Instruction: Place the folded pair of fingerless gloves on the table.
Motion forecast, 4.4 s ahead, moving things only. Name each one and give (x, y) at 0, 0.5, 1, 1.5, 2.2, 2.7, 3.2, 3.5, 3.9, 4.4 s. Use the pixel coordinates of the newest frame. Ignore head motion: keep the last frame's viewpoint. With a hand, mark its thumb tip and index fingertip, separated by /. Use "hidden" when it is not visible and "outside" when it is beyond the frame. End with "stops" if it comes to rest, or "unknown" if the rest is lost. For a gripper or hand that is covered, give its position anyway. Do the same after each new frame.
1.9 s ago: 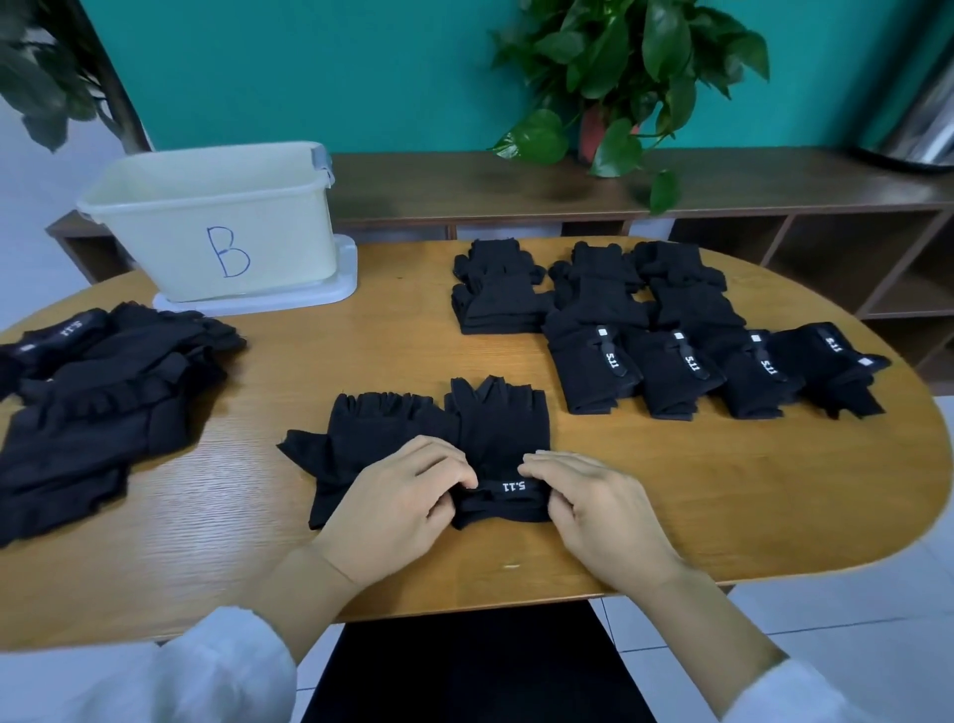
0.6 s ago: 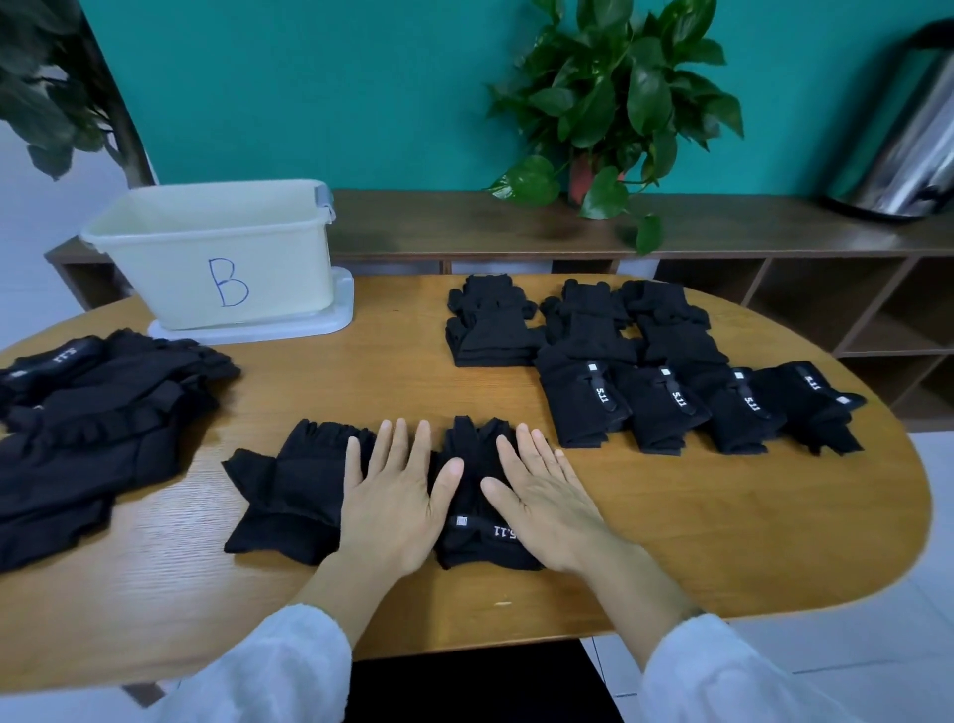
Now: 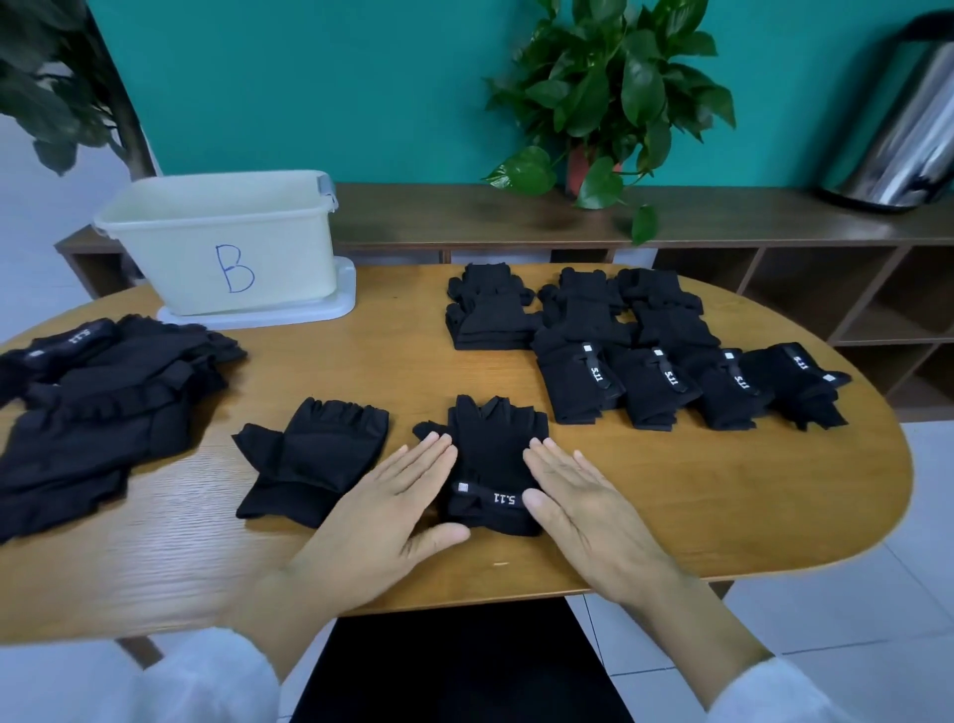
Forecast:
pair of black fingerless gloves: (492, 462) (492, 467) (493, 463) (489, 440) (482, 445) (518, 472) (698, 485) (801, 488) (841, 459) (823, 449)
left hand: (470, 520)/(457, 434) (460, 531)/(469, 498) (469, 501)/(459, 482) (453, 423)/(447, 429) (451, 441)/(446, 429) (498, 538)/(495, 488) (672, 564)/(671, 505) (787, 544)/(769, 509) (835, 481)/(833, 429) (804, 475)/(787, 447)
right hand: (528, 490)/(522, 441) (509, 548)/(499, 465) (518, 484)/(524, 476) (519, 422)/(537, 433) (501, 466)/(482, 423) (543, 501)/(546, 455) (724, 518)/(734, 481) (829, 520)/(834, 490) (845, 497)/(870, 470) (843, 474)/(854, 465)

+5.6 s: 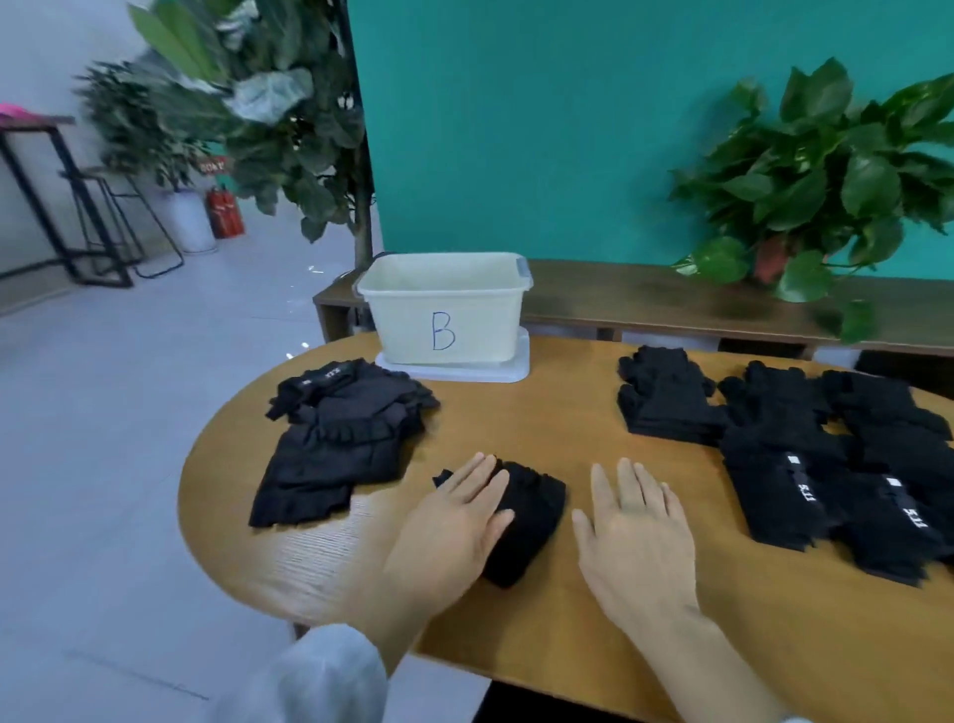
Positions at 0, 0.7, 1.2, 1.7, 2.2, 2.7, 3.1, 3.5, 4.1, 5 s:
black fingerless glove: (316, 385) (318, 379) (423, 393) (456, 389) (459, 394) (453, 372) (480, 352) (554, 395) (621, 403) (634, 418)
pile of black fingerless gloves: (340, 437) (346, 425) (433, 443) (451, 445) (455, 455) stops
black fingerless glove: (362, 408) (367, 397) (460, 418) (482, 421) stops
black fingerless glove: (340, 459) (358, 459) (442, 489) (467, 483) (453, 478) stops
left hand: (508, 501)/(506, 456) (372, 405)/(342, 363) (471, 444)/(451, 391) (437, 381)/(424, 359) (442, 408)/(444, 387) (439, 338)/(450, 341) (481, 330)/(489, 312) (549, 340)/(571, 339) (588, 347)/(558, 383) (603, 396)/(612, 380)
right hand: (584, 521)/(609, 496) (412, 441)/(448, 413) (488, 523)/(526, 524) (536, 434)/(541, 440) (489, 393)/(472, 379) (471, 351)/(463, 348) (509, 312)/(503, 308) (584, 339)/(585, 337) (638, 368)/(645, 383) (660, 390)/(693, 404)

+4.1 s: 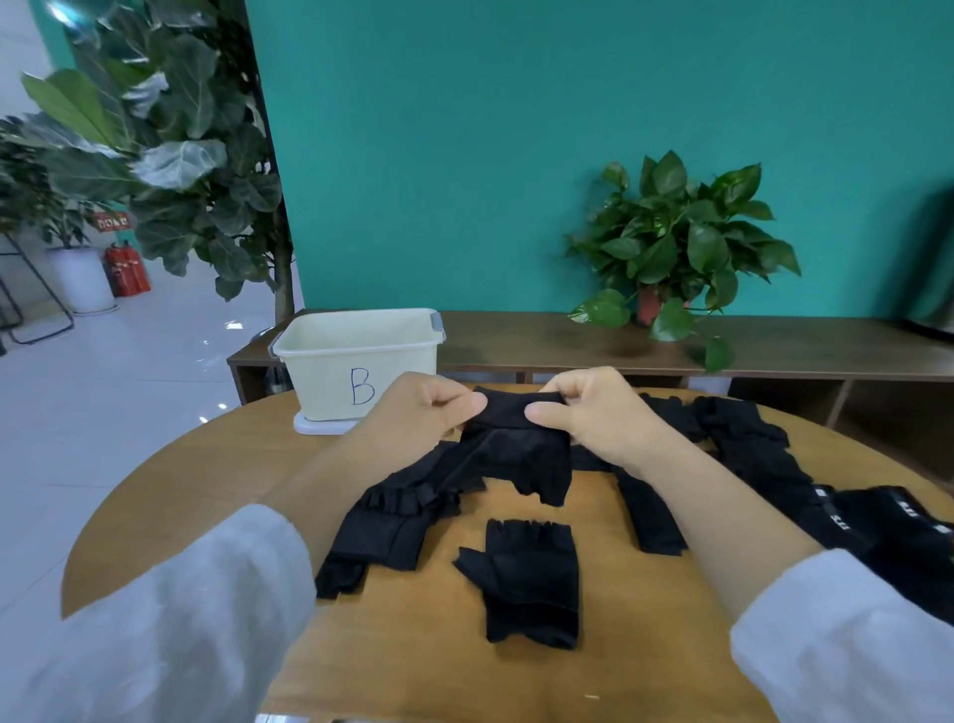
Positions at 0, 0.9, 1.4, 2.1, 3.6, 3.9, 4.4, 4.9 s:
black fingerless glove: (516, 443) (534, 451) (533, 472) (525, 564) (530, 579) stops
left hand: (481, 396)/(459, 429) (506, 437)/(513, 422) (509, 467)/(517, 451) (485, 593)/(502, 574) (541, 561)/(525, 519) (531, 567)/(515, 515) (528, 643)/(522, 566) (518, 643)/(521, 583)
right hand: (524, 411)/(530, 423) (552, 428)/(575, 438) (556, 465)/(558, 471) (575, 644)/(556, 604) (529, 565)/(535, 517) (536, 563)/(548, 518) (523, 620)/(532, 548) (546, 668)/(542, 579)

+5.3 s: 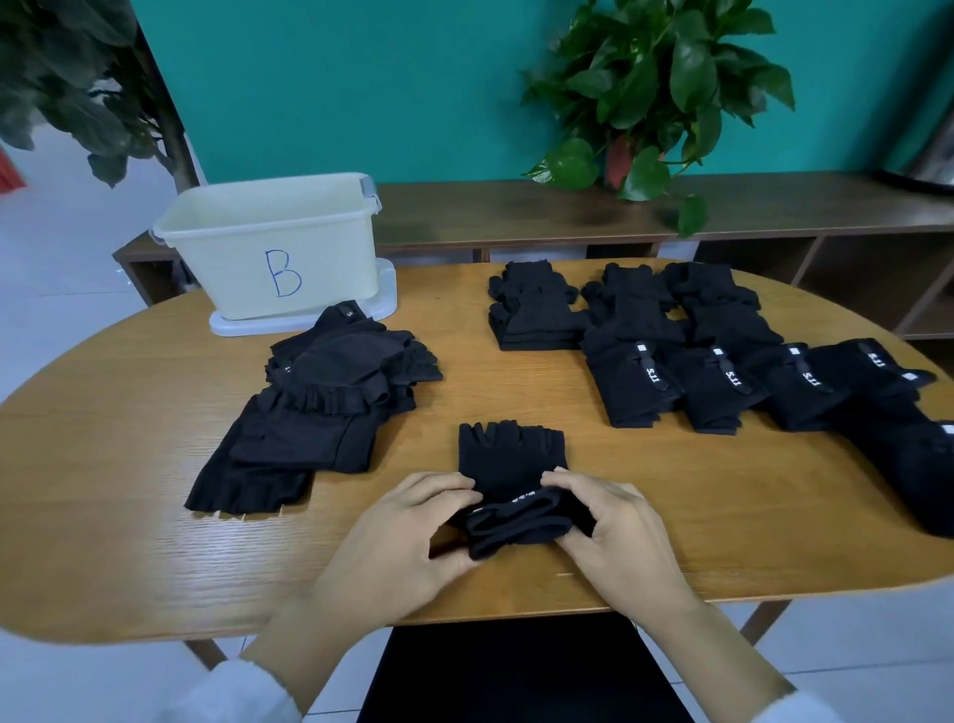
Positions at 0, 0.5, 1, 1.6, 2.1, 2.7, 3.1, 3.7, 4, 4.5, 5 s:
black fingerless glove: (511, 489) (509, 443) (510, 437) (526, 468) (685, 493) (823, 478) (856, 469) (847, 460) (847, 460) (847, 460) hidden
black fingerless glove: (511, 480) (509, 434) (510, 430) (529, 463) (689, 487) (828, 475) (860, 466) (851, 456) (851, 456) (851, 456) hidden
left hand: (494, 554)/(491, 481) (476, 421)/(461, 419) (472, 434)/(456, 402) (558, 505)/(518, 445) (702, 535)/(679, 481) (812, 520)/(806, 469) (814, 497)/(793, 457) (825, 494)/(805, 427) (779, 485)/(745, 424) (486, 436)/(467, 399) (280, 352)/(279, 348)
right hand: (545, 514)/(538, 475) (548, 428)/(556, 436) (566, 416)/(562, 380) (564, 498)/(551, 447) (725, 537)/(729, 484) (841, 529)/(858, 489) (869, 512)/(874, 473) (849, 504)/(840, 478) (829, 492)/(830, 450) (566, 430)/(564, 397) (397, 360)/(399, 347)

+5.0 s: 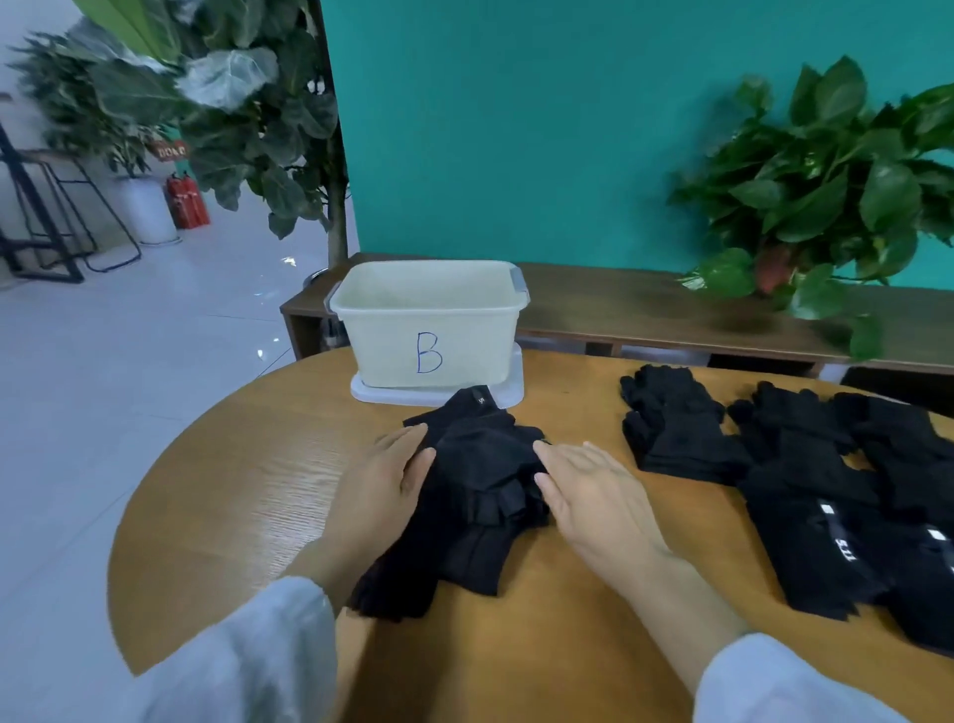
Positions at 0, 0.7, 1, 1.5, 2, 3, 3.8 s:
black fingerless glove: (484, 470) (478, 481) (481, 477) (481, 406) (460, 370) (629, 425) (775, 543)
left hand: (430, 448)/(424, 438) (458, 431)/(447, 422) (455, 424)/(450, 419) (445, 341)/(440, 345) (422, 303)/(417, 302) (575, 354)/(568, 337) (700, 440)/(712, 427)
right hand: (544, 477)/(544, 460) (482, 425)/(512, 431) (489, 405)/(504, 409) (505, 341)/(513, 341) (491, 322)/(500, 319) (660, 340)/(671, 363) (813, 465)/(844, 477)

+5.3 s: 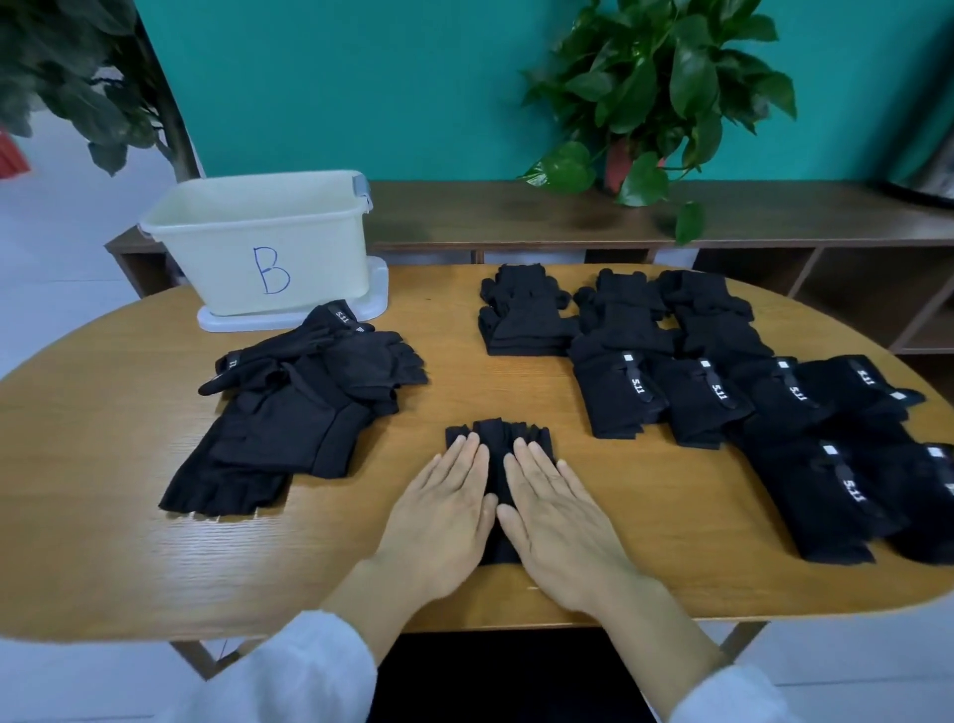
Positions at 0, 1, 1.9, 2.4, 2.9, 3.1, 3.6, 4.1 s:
black fingerless glove: (294, 425) (294, 425) (297, 421) (281, 420) (330, 389) (357, 380) (414, 334) (446, 357)
left hand: (495, 484)/(484, 430) (323, 471)/(320, 425) (326, 462)/(324, 416) (259, 412)/(275, 383) (281, 320)/(305, 309) (317, 318)/(338, 308) (379, 293)/(373, 279) (431, 299)/(449, 290)
right hand: (507, 501)/(506, 440) (430, 427)/(408, 390) (355, 435)/(340, 418) (315, 409)/(306, 396) (364, 311)/(380, 327) (396, 311)/(408, 330) (444, 288)/(435, 296) (492, 291)/(504, 285)

